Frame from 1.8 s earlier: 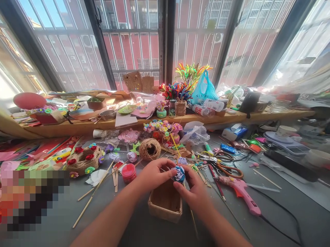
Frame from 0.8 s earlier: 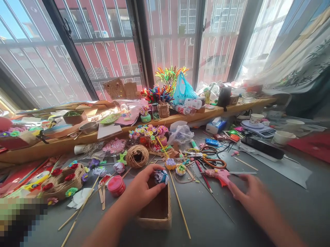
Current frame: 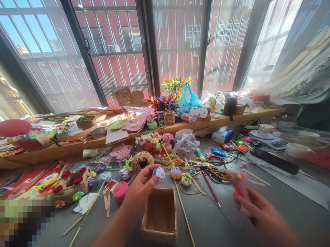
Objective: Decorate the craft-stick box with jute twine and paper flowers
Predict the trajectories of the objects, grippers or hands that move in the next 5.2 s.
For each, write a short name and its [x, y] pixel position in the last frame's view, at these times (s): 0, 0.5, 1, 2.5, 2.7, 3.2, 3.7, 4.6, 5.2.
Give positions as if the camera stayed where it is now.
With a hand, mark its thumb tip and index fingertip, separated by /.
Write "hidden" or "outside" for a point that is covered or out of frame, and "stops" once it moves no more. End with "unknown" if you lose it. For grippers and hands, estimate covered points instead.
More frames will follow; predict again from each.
pink hot glue gun: [241, 188] [215, 193] [207, 198] [208, 203] [207, 203] [209, 202] [207, 201] [206, 201] [204, 197]
blue and white paper flower: [159, 174] [168, 184] stops
left hand: [157, 176]/[160, 169] [166, 188]/[170, 176] [165, 184]/[169, 172] [165, 186]/[169, 172] [165, 186]/[169, 173] [165, 186]/[169, 173] [165, 190]/[168, 172] [163, 191]/[168, 177] [162, 189]/[169, 176]
right hand: [237, 196]/[234, 190] [203, 196]/[203, 207] [192, 203]/[195, 208] [192, 204]/[187, 195] [191, 203]/[184, 194] [192, 204]/[185, 194] [192, 202]/[185, 194] [192, 200]/[183, 192] [190, 197]/[181, 190]

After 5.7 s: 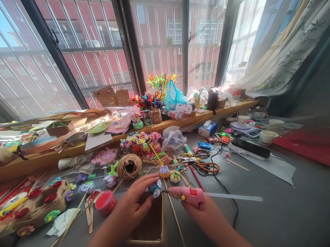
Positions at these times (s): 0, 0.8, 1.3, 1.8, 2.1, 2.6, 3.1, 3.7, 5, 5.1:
left hand: [149, 195]/[159, 179] [148, 195]/[159, 179] [149, 195]/[159, 178] [148, 193]/[157, 176] [148, 194]/[156, 177] [148, 193]/[157, 177] [149, 195]/[158, 179] [150, 197]/[164, 187] [153, 194]/[164, 183] [153, 194]/[164, 183]

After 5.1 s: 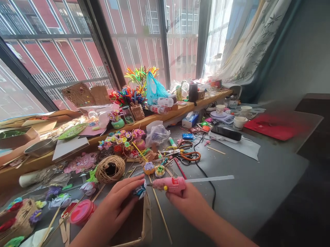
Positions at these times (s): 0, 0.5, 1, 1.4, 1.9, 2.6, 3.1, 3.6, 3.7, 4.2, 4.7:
pink hot glue gun: [174, 185] [173, 187] [172, 199] [172, 191] [177, 183] [173, 187] [177, 188] [198, 194] [204, 193] [200, 170] [196, 172]
right hand: [164, 194]/[153, 184] [167, 197]/[153, 185] [163, 205]/[153, 191] [159, 198]/[153, 186] [168, 190]/[170, 198] [165, 197]/[166, 203] [169, 201]/[164, 197] [194, 216]/[178, 204] [201, 216]/[186, 204] [194, 182]/[196, 182] [188, 181]/[192, 184]

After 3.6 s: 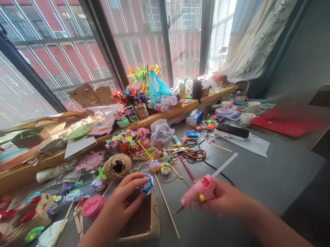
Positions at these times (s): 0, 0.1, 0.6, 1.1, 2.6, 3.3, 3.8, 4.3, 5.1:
pink hot glue gun: [203, 190] [210, 189] [205, 167] [201, 169] [204, 165] stops
twine-covered craft-stick box: [140, 217] [140, 217] [140, 217] [140, 217] [139, 211] hidden hidden hidden [140, 200]
blue and white paper flower: [147, 184] [146, 184] [147, 184] [146, 183] [145, 180] hidden hidden hidden [139, 173]
left hand: [141, 192]/[150, 181] [141, 192]/[150, 181] [141, 192]/[151, 181] [140, 192]/[150, 177] [136, 233]/[125, 193] unknown
right hand: [200, 211]/[184, 199] [207, 211]/[192, 199] [199, 179]/[202, 179] [193, 178]/[197, 180] [201, 169]/[208, 173] [163, 187]/[160, 178] [140, 230]/[129, 188] [142, 203]/[141, 169] [137, 173]/[142, 165]

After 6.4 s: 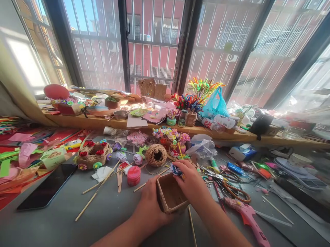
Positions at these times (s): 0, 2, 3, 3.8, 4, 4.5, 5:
pink hot glue gun: [245, 212] [245, 212] [245, 212] [245, 212] [245, 212] [246, 202] [206, 187]
right hand: [177, 175]/[170, 165] [189, 173]/[181, 172] [179, 179]/[171, 174] [230, 204]/[223, 195] [254, 222]/[255, 215] [247, 223]/[236, 206] [205, 201]/[198, 186]

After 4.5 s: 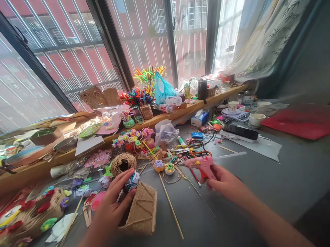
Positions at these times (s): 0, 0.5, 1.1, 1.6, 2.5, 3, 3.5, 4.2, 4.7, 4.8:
pink hot glue gun: [204, 165] [171, 175] [170, 175] [171, 176] [171, 175] [173, 176] [174, 173] [172, 175] [170, 178] [169, 179]
twine-covered craft-stick box: [139, 209] [141, 210] [141, 209] [142, 209] [142, 209] [140, 211] [143, 211] [135, 207] [129, 207] [129, 207]
blue and white paper flower: [132, 180] [135, 182] [135, 182] [136, 181] [136, 182] [136, 182] [145, 186] [135, 187] [129, 183] [128, 183]
left hand: [133, 188]/[134, 172] [135, 190]/[136, 172] [135, 189]/[137, 173] [135, 190]/[137, 173] [136, 191]/[138, 174] [134, 195]/[130, 167] [141, 221]/[129, 186] [139, 205]/[131, 180] [128, 198]/[126, 177] [125, 197]/[125, 177]
right hand: [208, 183]/[200, 173] [171, 189]/[164, 178] [169, 190]/[161, 181] [170, 190]/[161, 180] [172, 190]/[166, 182] [171, 190]/[164, 179] [172, 187]/[168, 178] [171, 190]/[165, 179] [168, 193]/[162, 182] [166, 192]/[161, 181]

